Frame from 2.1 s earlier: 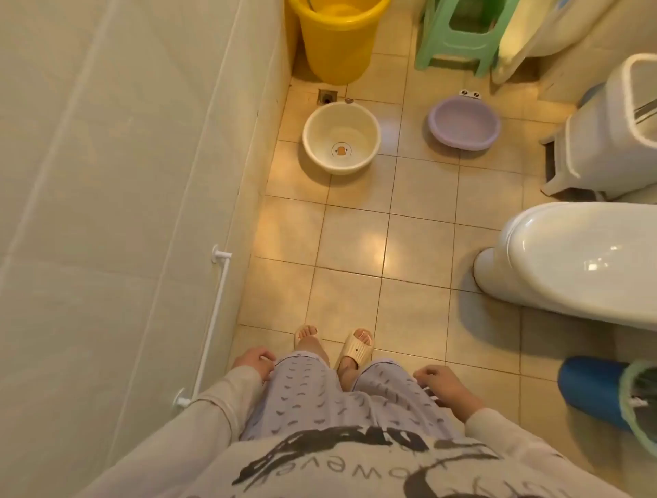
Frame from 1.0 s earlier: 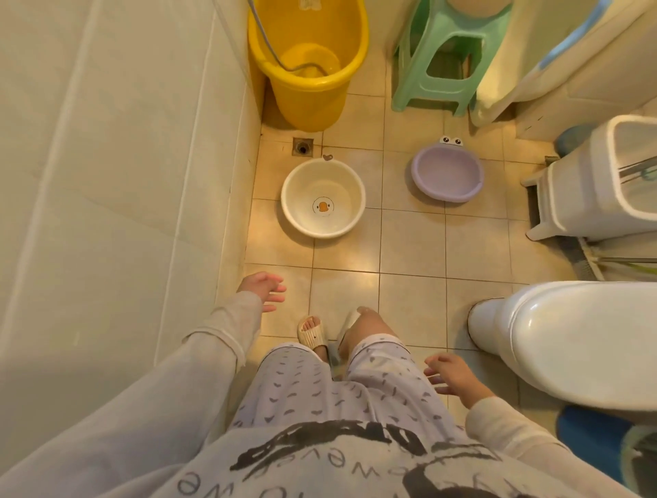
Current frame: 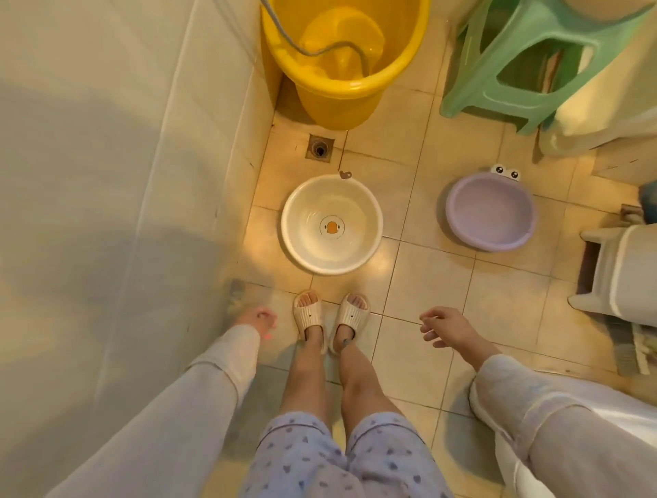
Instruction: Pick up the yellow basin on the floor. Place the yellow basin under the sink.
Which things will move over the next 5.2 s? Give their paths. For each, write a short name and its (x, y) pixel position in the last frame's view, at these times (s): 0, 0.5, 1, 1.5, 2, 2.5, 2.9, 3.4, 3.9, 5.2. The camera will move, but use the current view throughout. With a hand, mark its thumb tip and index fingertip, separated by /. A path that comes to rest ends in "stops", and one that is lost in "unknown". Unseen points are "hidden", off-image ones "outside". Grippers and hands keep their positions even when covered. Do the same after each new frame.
pale yellow duck-print basin: (332, 225) (332, 225) (335, 224) (347, 252) (378, 306) (434, 318) (443, 438) outside outside outside
left hand: (268, 320)/(276, 320) (288, 240)/(285, 239) (292, 239)/(288, 237) (274, 282)/(276, 276) (266, 304)/(265, 290) (320, 257)/(324, 245) (397, 301)/(403, 291) outside outside outside
right hand: (426, 320)/(421, 322) (377, 252)/(387, 248) (372, 253)/(379, 246) (415, 283)/(421, 264) (466, 352)/(469, 328) (493, 400)/(518, 379) outside outside outside outside

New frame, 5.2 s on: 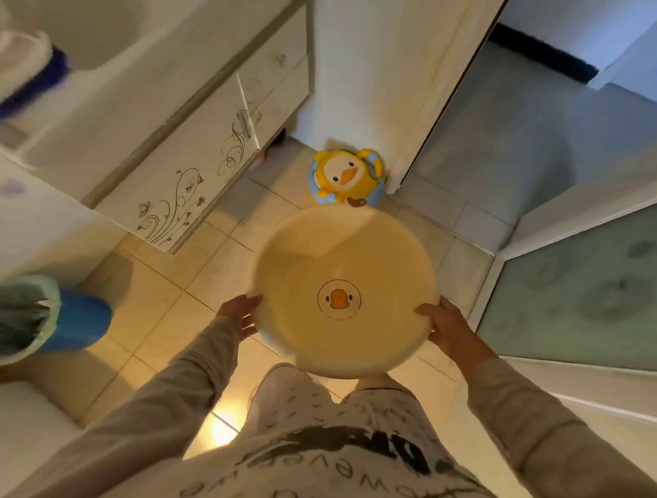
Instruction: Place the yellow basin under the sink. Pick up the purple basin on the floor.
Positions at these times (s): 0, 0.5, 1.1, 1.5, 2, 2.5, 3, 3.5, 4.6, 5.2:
pale yellow duck-print basin: (344, 293) (352, 240) (325, 212) (318, 227) (290, 236) (244, 206) (245, 211) stops
left hand: (265, 298)/(260, 297) (293, 274)/(278, 284) (274, 246)/(268, 259) (284, 263)/(280, 278) (269, 266)/(269, 268) (231, 238)/(228, 235) (235, 240)/(234, 242) (320, 300)/(322, 294) (380, 315)/(377, 311) (439, 343)/(432, 341)
right hand: (413, 310)/(418, 292) (416, 219)/(408, 211) (375, 183)/(371, 179) (354, 195)/(351, 193) (319, 217)/(313, 214) (272, 195)/(268, 188) (278, 197)/(277, 197) (368, 232)/(360, 234) (332, 178)/(339, 178) (266, 269)/(270, 275)

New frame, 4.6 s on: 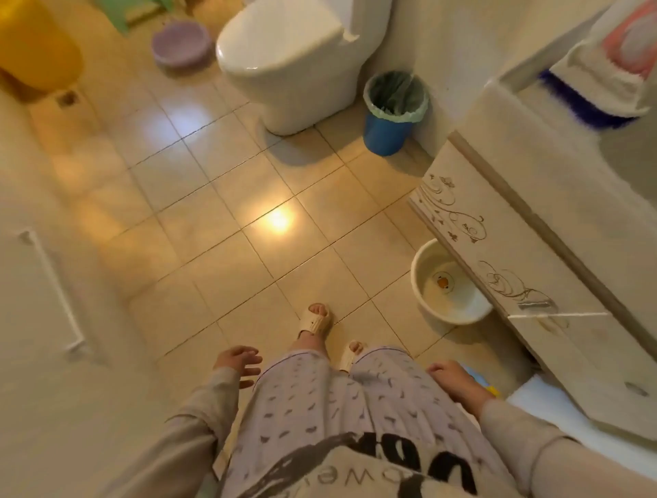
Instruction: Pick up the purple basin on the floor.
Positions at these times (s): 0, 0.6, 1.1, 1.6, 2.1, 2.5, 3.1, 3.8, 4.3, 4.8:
left hand: (253, 355)/(259, 354) (201, 407)/(211, 403) (128, 256)/(140, 257) (102, 204)/(115, 209) (80, 151)/(95, 163) (26, 49)/(31, 49) (11, 27)/(21, 38) outside outside (135, 35)/(136, 39)
right hand: (429, 377)/(427, 386) (346, 264)/(339, 266) (318, 231)/(315, 237) (243, 124)/(242, 127) (195, 51)/(191, 54) (180, 37)/(179, 40) outside outside outside (195, 24)/(198, 29)

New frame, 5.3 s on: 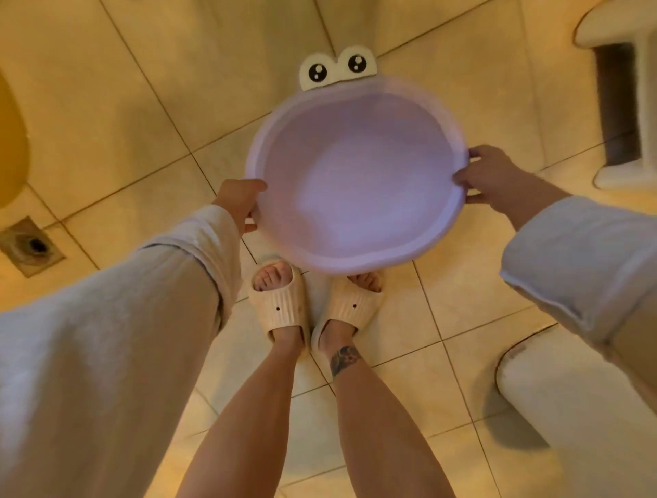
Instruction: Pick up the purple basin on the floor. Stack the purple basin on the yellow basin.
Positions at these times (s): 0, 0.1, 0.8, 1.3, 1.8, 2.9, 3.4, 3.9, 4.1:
purple basin with cartoon eyes: (356, 175) (349, 211) hidden hidden hidden outside outside outside outside
left hand: (267, 187)/(265, 191) (244, 206)/(248, 206) unknown
right hand: (454, 178)/(458, 157) (458, 212)/(462, 188) unknown

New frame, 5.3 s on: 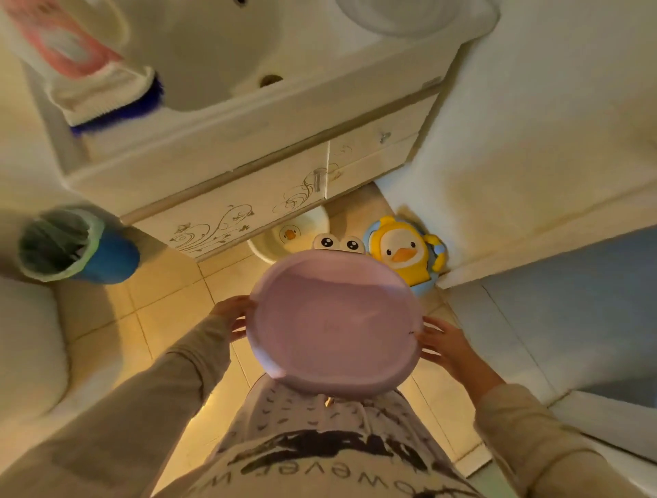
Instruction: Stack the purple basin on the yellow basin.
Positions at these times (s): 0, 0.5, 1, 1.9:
purple basin with cartoon eyes: (334, 323) (346, 301) (342, 297) (289, 232)
left hand: (258, 307)/(260, 299) (287, 336)/(280, 330) (301, 320)/(293, 316) (266, 256)/(257, 248)
right hand: (411, 333)/(415, 318) (404, 269)/(398, 258) (386, 273)/(383, 271) (322, 211)/(321, 204)

